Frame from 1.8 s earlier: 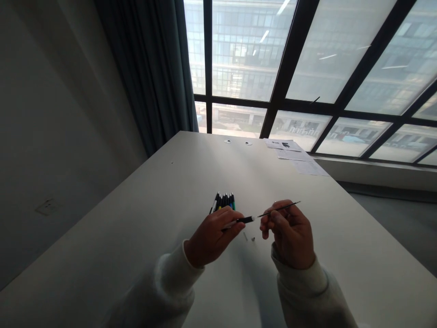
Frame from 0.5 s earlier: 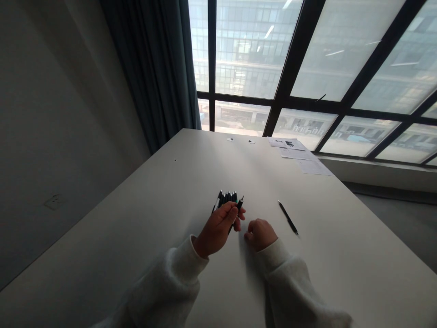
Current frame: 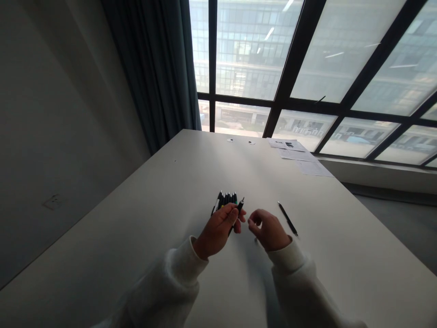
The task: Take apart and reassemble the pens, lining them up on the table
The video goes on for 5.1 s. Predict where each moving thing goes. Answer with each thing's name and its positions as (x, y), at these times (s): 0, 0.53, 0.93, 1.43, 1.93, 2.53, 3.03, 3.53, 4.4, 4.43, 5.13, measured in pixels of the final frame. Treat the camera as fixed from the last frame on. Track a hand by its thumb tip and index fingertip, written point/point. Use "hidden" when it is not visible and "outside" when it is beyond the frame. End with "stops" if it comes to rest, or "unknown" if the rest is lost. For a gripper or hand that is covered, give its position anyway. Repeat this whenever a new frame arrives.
white pen with black grip: (235, 216) (239, 225) (240, 225) (240, 224) (240, 224) (238, 221) (239, 222) (234, 217) (235, 218) (235, 218) (238, 221)
small pen spring: (248, 223) (266, 215) (263, 214) (260, 215) (262, 214) (259, 216) (256, 216) hidden hidden hidden hidden
silver pen tip cone: (256, 240) (256, 240) (256, 240) (256, 240) (256, 240) (256, 240) (256, 240) (256, 240) (254, 217) stops
left hand: (239, 209)/(245, 214) (247, 224)/(251, 229) (247, 224)/(253, 228) (248, 223)/(252, 230) (246, 223)/(251, 227) (246, 222)/(249, 226) (246, 222)/(249, 226) (240, 213)/(245, 217) (242, 216)/(245, 220) (242, 217)/(245, 220) (245, 221)/(246, 225)
right hand: (250, 222)/(251, 224) (270, 212)/(271, 207) (269, 213)/(270, 208) (265, 218)/(265, 213) (269, 217)/(267, 216) (267, 219)/(263, 219) (259, 222)/(255, 213) (258, 246)/(258, 234) (255, 223)/(254, 220) (257, 218)/(256, 214) (258, 218)/(255, 215)

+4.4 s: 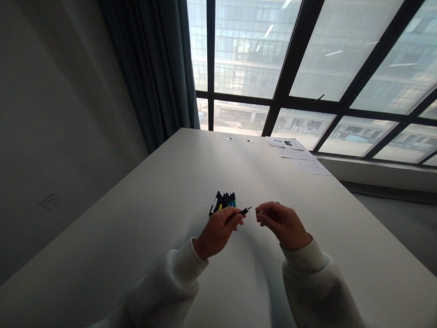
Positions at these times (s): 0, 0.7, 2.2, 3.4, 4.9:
white pen with black grip: (235, 217) (238, 220) (239, 219) (233, 213) (267, 215)
silver pen tip cone: (258, 212) (256, 213) (258, 219) (256, 217) (281, 194)
left hand: (242, 215)/(245, 219) (245, 219)/(246, 223) (245, 224)/(249, 220) (241, 216)/(244, 218) (257, 252)/(267, 221)
right hand: (257, 216)/(256, 213) (258, 216)/(255, 213) (259, 213)/(257, 224) (256, 212)/(255, 229) (281, 198)/(276, 196)

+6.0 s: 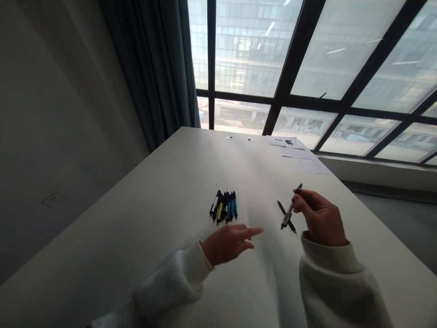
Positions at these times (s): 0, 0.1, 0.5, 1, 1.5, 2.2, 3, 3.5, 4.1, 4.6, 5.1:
white pen with black grip: (291, 208) (303, 211) (300, 207) (292, 210) (281, 210) stops
green pen with black grip: (236, 206) (236, 206) (236, 206) (236, 206) (236, 206) (236, 203) (226, 209) stops
silver pen tip cone: hidden hidden hidden hidden hidden (229, 185) (239, 197) (248, 208) (248, 208) (247, 210) hidden
left hand: (253, 248)/(263, 232) (243, 233)/(249, 229) (234, 222)/(240, 214) (235, 224)/(240, 215) (238, 228)/(241, 221) (235, 208)/(236, 202) (234, 213)/(235, 206) (233, 213)/(231, 209) (235, 215)/(232, 211) (233, 213)/(231, 215) (235, 213)/(234, 212)
right hand: (294, 197)/(294, 192) (300, 199)/(299, 196) (293, 205)/(292, 202) (289, 201)/(291, 207) (242, 219)/(236, 212) (239, 215)/(240, 206) (251, 210)/(250, 220) (249, 212)/(247, 206) (248, 210)/(247, 212) (246, 214)/(245, 208) (247, 207)/(250, 227)

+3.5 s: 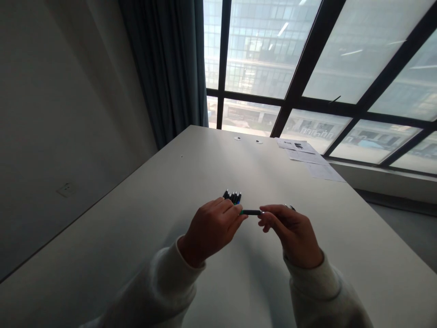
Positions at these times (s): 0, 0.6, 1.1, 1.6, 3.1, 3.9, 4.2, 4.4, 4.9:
green pen with black grip: (242, 212) (242, 212) (242, 213) (244, 216) (256, 205) stops
left hand: (246, 217)/(243, 212) (248, 218)/(244, 214) (245, 216)/(242, 218) (248, 217)/(247, 215) (226, 197)/(228, 197) (225, 195)/(225, 200) (225, 194)/(223, 201) (225, 193)/(223, 205) (224, 193)/(221, 209)
right hand: (264, 216)/(260, 209) (263, 214)/(260, 216) (260, 218)/(259, 212) (262, 212)/(263, 232) (290, 203)/(288, 230) (287, 204)/(285, 227) (283, 207)/(282, 225) (283, 206)/(286, 229) (284, 206)/(286, 233)

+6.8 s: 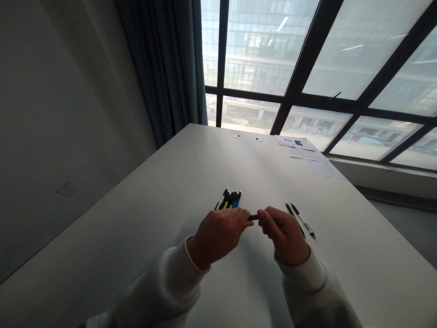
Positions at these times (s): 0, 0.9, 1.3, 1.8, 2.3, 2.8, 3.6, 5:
green pen with black grip: (242, 219) (241, 214) (242, 215) (240, 214) (240, 215) (238, 218) (236, 219) (228, 219)
silver pen tip cone: hidden hidden hidden (258, 211) (259, 211) (259, 216) (254, 217) (265, 233)
left hand: (252, 224)/(248, 222) (246, 216)/(254, 211) (246, 219)/(255, 212) (246, 218)/(248, 207) (246, 219)/(252, 208) (252, 225)/(247, 218) (248, 223)/(240, 224) (245, 215)/(242, 218)
right hand: (260, 212)/(261, 229) (263, 209)/(269, 233) (261, 215)/(266, 232) (260, 214)/(256, 216) (256, 220)/(255, 205) (256, 224)/(255, 214) (255, 223)/(251, 215) (271, 236)/(265, 234)

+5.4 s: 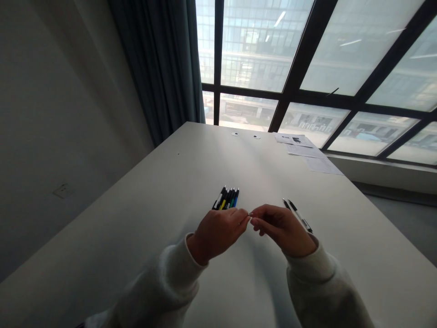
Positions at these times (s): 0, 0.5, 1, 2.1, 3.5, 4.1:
small pen spring: (250, 215) (252, 217) (271, 223) (270, 246) (268, 235) (268, 235)
thin ink refill: hidden hidden (251, 215) (251, 215) (251, 216) (255, 236)
right hand: (253, 220)/(251, 220) (253, 219)/(255, 222) (274, 221)/(277, 225) (278, 255)/(279, 253) (258, 217)/(256, 215) (261, 222)/(261, 225)

